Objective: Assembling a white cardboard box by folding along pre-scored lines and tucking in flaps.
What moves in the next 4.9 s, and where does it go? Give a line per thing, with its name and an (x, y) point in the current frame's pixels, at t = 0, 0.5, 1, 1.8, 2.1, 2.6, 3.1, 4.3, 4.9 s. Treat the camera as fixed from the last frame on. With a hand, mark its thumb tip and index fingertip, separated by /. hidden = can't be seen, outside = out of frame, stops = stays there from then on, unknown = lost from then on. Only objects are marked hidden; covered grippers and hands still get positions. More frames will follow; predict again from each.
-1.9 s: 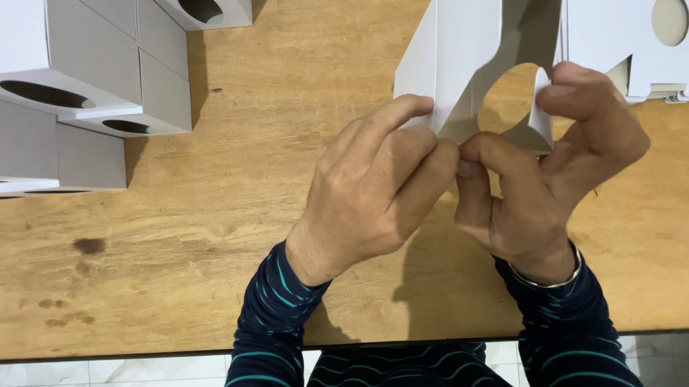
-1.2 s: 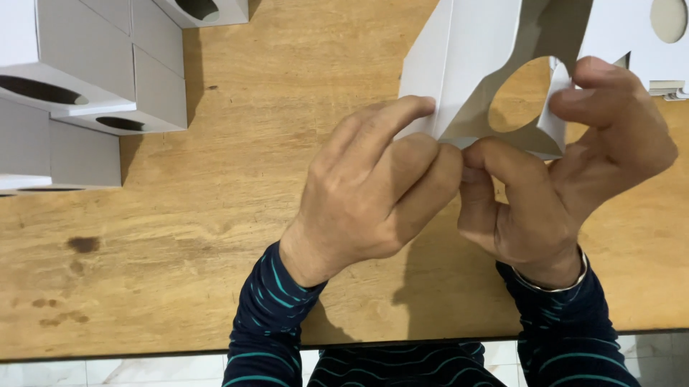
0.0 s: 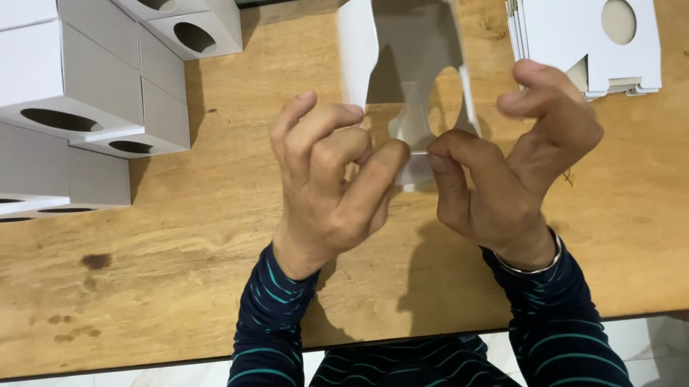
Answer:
white cardboard box with oval cutout: (409, 86) (398, 86) (401, 89) (452, 97) (437, 111) (410, 107) (398, 137) (411, 146) (410, 150)
left hand: (382, 141)/(396, 149) (394, 141)/(405, 157) (402, 140)/(392, 160) (387, 163)/(382, 155) (444, 217)/(433, 125) (408, 175)/(358, 123) (374, 232)/(316, 126) (403, 198)/(349, 86) (404, 208)/(330, 53)
right hand: (437, 144)/(437, 139) (430, 158)/(433, 154) (432, 149)/(434, 155) (497, 156)/(496, 166) (448, 168)/(451, 162) (463, 173)/(555, 104) (445, 219)/(497, 85) (416, 170)/(491, 69) (420, 213)/(470, 98)

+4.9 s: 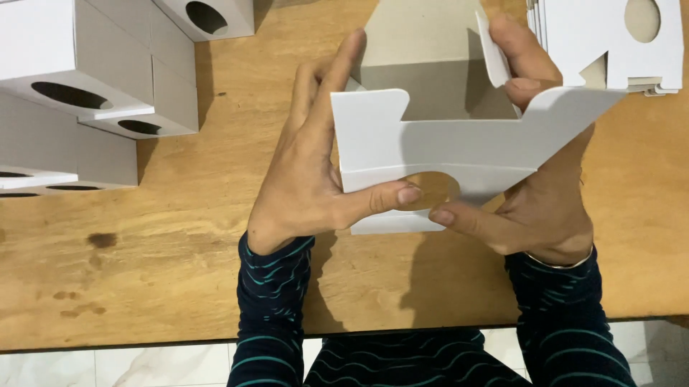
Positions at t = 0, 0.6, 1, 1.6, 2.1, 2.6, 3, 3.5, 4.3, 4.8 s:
white cardboard box with oval cutout: (431, 134) (411, 149) (494, 57) (483, 68) (461, 64) (450, 64) (455, 69) (446, 68) stops
left hand: (419, 195)/(353, 31) (365, 163)/(337, 39) (415, 141)/(430, 102) (411, 120)/(444, 101) (402, 106)/(412, 101) (401, 103)/(409, 102) (405, 114)/(414, 111) (386, 107)/(415, 109) (397, 109)/(414, 117) (391, 109)/(415, 119)
right hand: (436, 200)/(499, 80) (459, 235)/(458, 146) (455, 115)/(472, 119) (452, 112)/(469, 119) (458, 122)/(476, 109) (455, 132)/(476, 119) (457, 132)/(474, 118) (454, 132)/(469, 119) stops

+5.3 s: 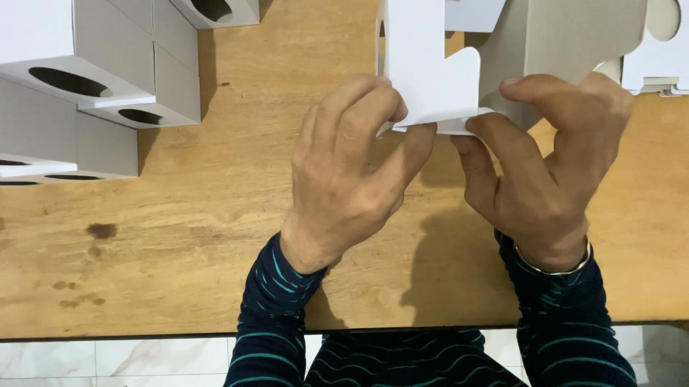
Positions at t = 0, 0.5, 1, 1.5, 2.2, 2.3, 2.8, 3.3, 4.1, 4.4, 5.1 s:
white cardboard box with oval cutout: (458, 65) (447, 65) (450, 64) (452, 67) (444, 64) (445, 62) (474, 55) (471, 57) (470, 58) (469, 58) (486, 65)
left hand: (405, 109)/(425, 119) (406, 107)/(423, 124) (404, 109)/(422, 125) (400, 111)/(425, 129) (411, 109)/(443, 124) (412, 110)/(438, 123) (354, 105)/(421, 111) (387, 103)/(422, 116) (413, 117)/(432, 126) (420, 124)/(437, 129) (412, 122)/(436, 135)
right hand: (465, 132)/(479, 119) (464, 129)/(476, 121) (462, 128)/(478, 123) (467, 136)/(482, 127) (457, 129)/(470, 130) (458, 124)/(469, 128) (476, 124)/(482, 115) (464, 124)/(478, 118) (462, 119)/(464, 129) (477, 116)/(465, 135) (479, 133)/(471, 127)

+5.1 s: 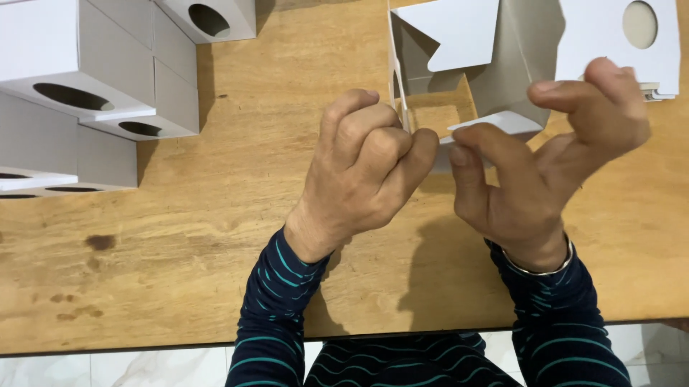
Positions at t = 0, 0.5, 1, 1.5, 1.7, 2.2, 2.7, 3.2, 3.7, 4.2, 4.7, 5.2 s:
white cardboard box with oval cutout: (468, 75) (476, 82) (461, 84) (455, 87) (473, 84) (474, 84) (463, 85) (456, 99) (451, 101) (452, 100) stops
left hand: (401, 129)/(425, 141) (409, 128)/(434, 141) (404, 129)/(429, 141) (403, 133)/(428, 147) (421, 140)/(442, 146) (416, 136)/(438, 153) (418, 133)/(436, 150) (413, 142)/(437, 157) (410, 139)/(435, 153) (420, 144)/(442, 152) (415, 148)/(445, 150) (422, 150)/(445, 154)
right hand: (464, 139)/(457, 133) (462, 149)/(459, 148) (469, 144)/(465, 141) (477, 140)/(464, 144) (470, 159)/(472, 149) (477, 157)/(477, 149) (479, 155)/(473, 145) (479, 160)/(471, 154) (475, 158)/(464, 153) (473, 162)/(467, 157) (481, 157)/(473, 153) (477, 170)/(473, 160)

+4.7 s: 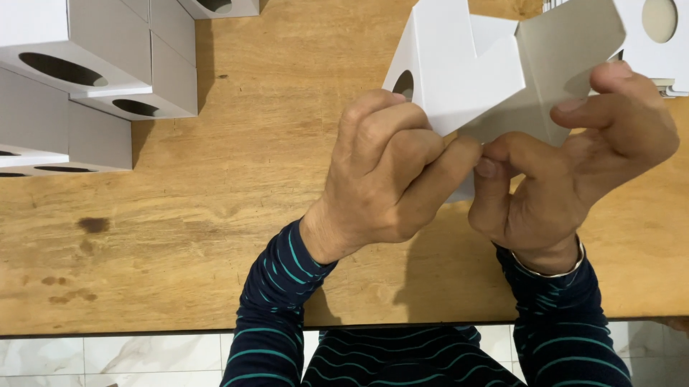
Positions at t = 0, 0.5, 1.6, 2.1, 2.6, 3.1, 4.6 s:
white cardboard box with oval cutout: (479, 91) (485, 89) (485, 78) (485, 76) (472, 95) (476, 94) (454, 87)
left hand: (438, 138)/(468, 142) (445, 141)/(468, 146) (447, 130)/(466, 138) (447, 136)/(467, 141) (423, 133)/(459, 148) (431, 136)/(465, 146) (430, 122)/(449, 137)
right hand: (505, 151)/(493, 145) (501, 163)/(493, 154) (496, 151)/(488, 146) (500, 155)/(496, 147) (498, 157)/(491, 147) (501, 161)/(492, 160) (497, 142)/(486, 129)

